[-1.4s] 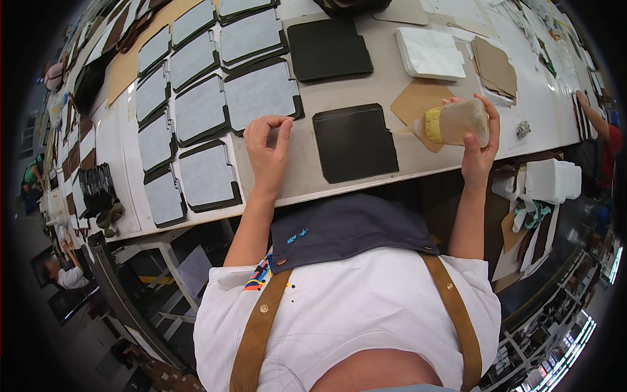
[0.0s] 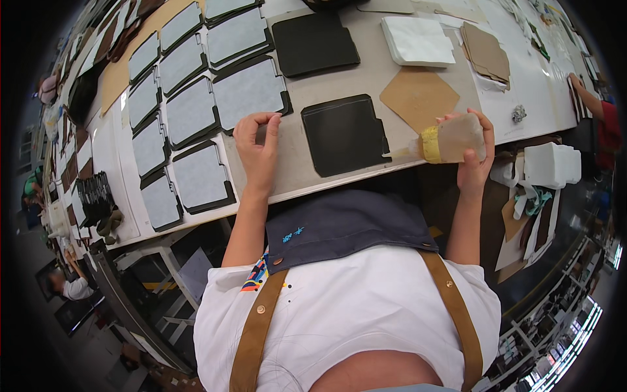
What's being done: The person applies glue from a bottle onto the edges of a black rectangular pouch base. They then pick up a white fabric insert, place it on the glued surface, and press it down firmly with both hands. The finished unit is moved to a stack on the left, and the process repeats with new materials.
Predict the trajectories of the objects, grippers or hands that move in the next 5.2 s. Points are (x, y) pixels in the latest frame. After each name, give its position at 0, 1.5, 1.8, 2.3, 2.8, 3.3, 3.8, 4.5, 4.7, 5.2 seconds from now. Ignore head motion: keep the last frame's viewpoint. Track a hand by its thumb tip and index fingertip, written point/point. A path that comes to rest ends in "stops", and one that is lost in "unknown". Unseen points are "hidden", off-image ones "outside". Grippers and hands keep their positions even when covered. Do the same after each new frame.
glue squeeze bottle with yellow band: (451, 140) (379, 197) (446, 150) (462, 128) (472, 133) stops
white fabric insert: hidden hidden hidden hidden (417, 38) (414, 37) (506, 34) (360, 116) (357, 124) (348, 134)
left hand: (278, 119)/(275, 121) (279, 117)/(277, 118) (280, 118)/(277, 120) (277, 119)/(276, 121) (287, 121)/(283, 121) (397, 82)/(399, 63) (429, 66)/(428, 54) (330, 102)/(338, 109) (332, 119)/(327, 101) (326, 149)/(320, 126)
right hand: (469, 152)/(470, 109) (375, 233)/(417, 179) (482, 172)/(469, 137) (472, 104)/(485, 90) (412, 59)/(413, 58) (416, 50)/(419, 50) (490, 62)/(493, 58) (392, 110)/(389, 103) (390, 114)/(389, 112) (376, 121)/(383, 123)

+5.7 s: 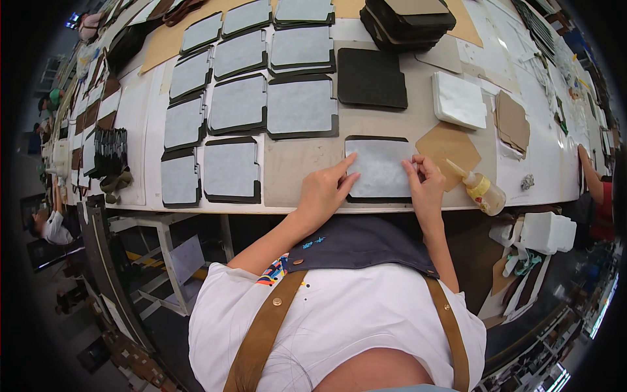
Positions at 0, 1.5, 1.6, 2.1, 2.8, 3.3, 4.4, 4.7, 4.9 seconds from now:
left hand: (355, 177)/(353, 156) (345, 171)/(348, 152) (346, 171)/(347, 153) (348, 181)/(346, 154) (328, 176)/(353, 163) (328, 174)/(351, 165) (351, 186)/(363, 159) (355, 193)/(366, 160) (389, 206)/(396, 161)
right hand: (404, 163)/(410, 165) (401, 168)/(404, 157) (401, 168)/(404, 156) (400, 172)/(405, 155) (367, 203)/(365, 185) (360, 207)/(356, 188) (381, 187)/(388, 154) (395, 200)/(411, 161) (400, 201)/(429, 163)

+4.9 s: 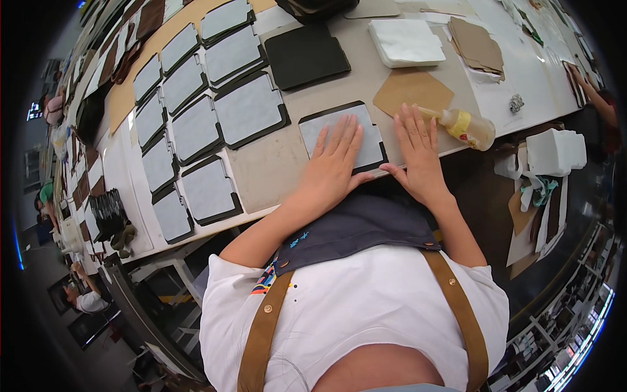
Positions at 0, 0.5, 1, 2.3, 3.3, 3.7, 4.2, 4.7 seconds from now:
glue squeeze bottle with yellow band: (468, 128) (468, 128) (468, 128) (468, 128) (468, 128) (468, 128) (468, 128) (484, 127)
black rectangular pouch base: (343, 140) (344, 141) (344, 142) (348, 145) (260, 126) (230, 51) (234, 54) (234, 54)
white fabric insert: (342, 140) (343, 141) (343, 143) (346, 144) (259, 127) (229, 51) stops
left hand: (370, 175)/(360, 127) (373, 204)/(367, 151) (332, 202)/(327, 157) (329, 181)/(310, 138) (230, 127)/(227, 126) (206, 61)/(208, 60) (214, 84)/(210, 75) (260, 115)/(262, 106)
right hand: (380, 166)/(395, 117) (385, 177)/(387, 145) (380, 177)/(379, 160) (359, 179)/(363, 176) (373, 154)/(371, 148) (381, 150)/(378, 143) (490, 125)/(503, 116) (501, 136)/(496, 121)

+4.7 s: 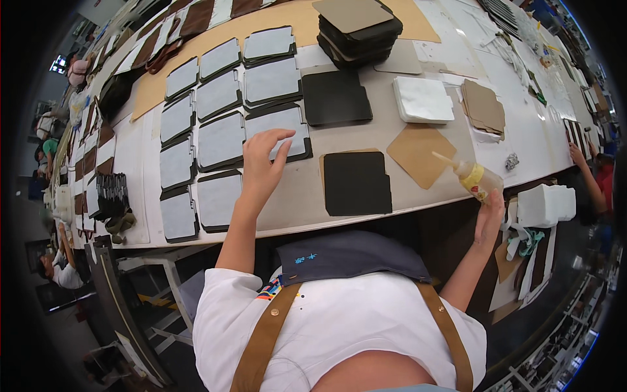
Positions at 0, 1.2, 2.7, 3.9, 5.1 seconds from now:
glue squeeze bottle with yellow band: (479, 181) (428, 183) (381, 185) (366, 154) (437, 144)
left hand: (287, 143)/(290, 136) (327, 153)/(323, 149) (286, 153)/(279, 153) (286, 177)/(280, 175) (282, 176)/(276, 175)
right hand: (493, 190)/(491, 177) (430, 190)/(459, 173) (380, 196)/(409, 168) (385, 159)/(390, 124) (457, 147)/(455, 122)

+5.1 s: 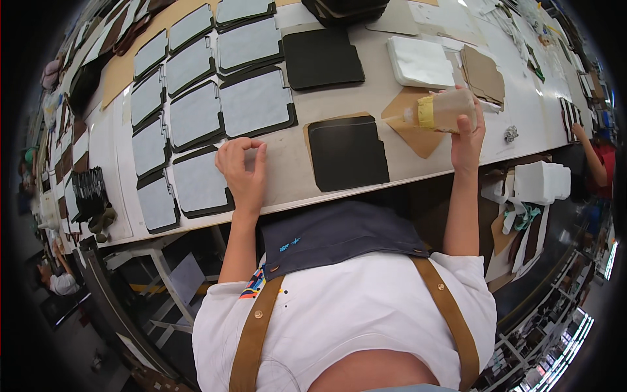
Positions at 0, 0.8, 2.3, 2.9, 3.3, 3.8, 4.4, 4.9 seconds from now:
glue squeeze bottle with yellow band: (443, 112) (438, 125) (443, 150) (445, 199) (436, 212) (407, 218) (422, 179) (471, 152)
right hand: (461, 117)/(456, 89) (447, 132)/(450, 95) (450, 163)/(450, 118) (452, 210)/(467, 183) (432, 227)/(463, 199) (397, 238)/(438, 201) (457, 200)/(445, 160) (480, 145)/(495, 139)

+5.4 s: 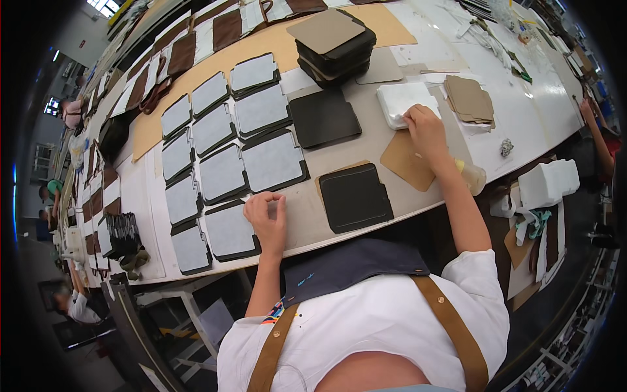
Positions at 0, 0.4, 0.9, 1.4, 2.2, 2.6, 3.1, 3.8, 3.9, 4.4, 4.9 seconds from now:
white fabric insert: (408, 102) (430, 96) (427, 97) (528, 109) (358, 177) (365, 191) (356, 196) stops
clinging bunch of white fabric sheets: (408, 106) (419, 105) (429, 121) (432, 117) (419, 114) stops
left hand: (284, 200)/(278, 200) (285, 200)/(280, 199) (360, 174)/(360, 160) (425, 139)/(423, 119) (324, 154)/(343, 165) (344, 200)/(328, 171) (338, 212)/(332, 190) (338, 211)/(330, 192) (338, 211)/(330, 191) (336, 212)/(329, 192) (332, 212)/(329, 194)
right hand: (406, 119)/(408, 119) (460, 87)/(455, 87) (453, 78)/(448, 77) (547, 112)/(542, 110) (384, 176)/(394, 147) (389, 185)/(391, 180) (380, 188)/(385, 183) (380, 188)/(383, 179) (381, 188)/(383, 176) (378, 189)/(375, 177) (379, 190)/(374, 180)

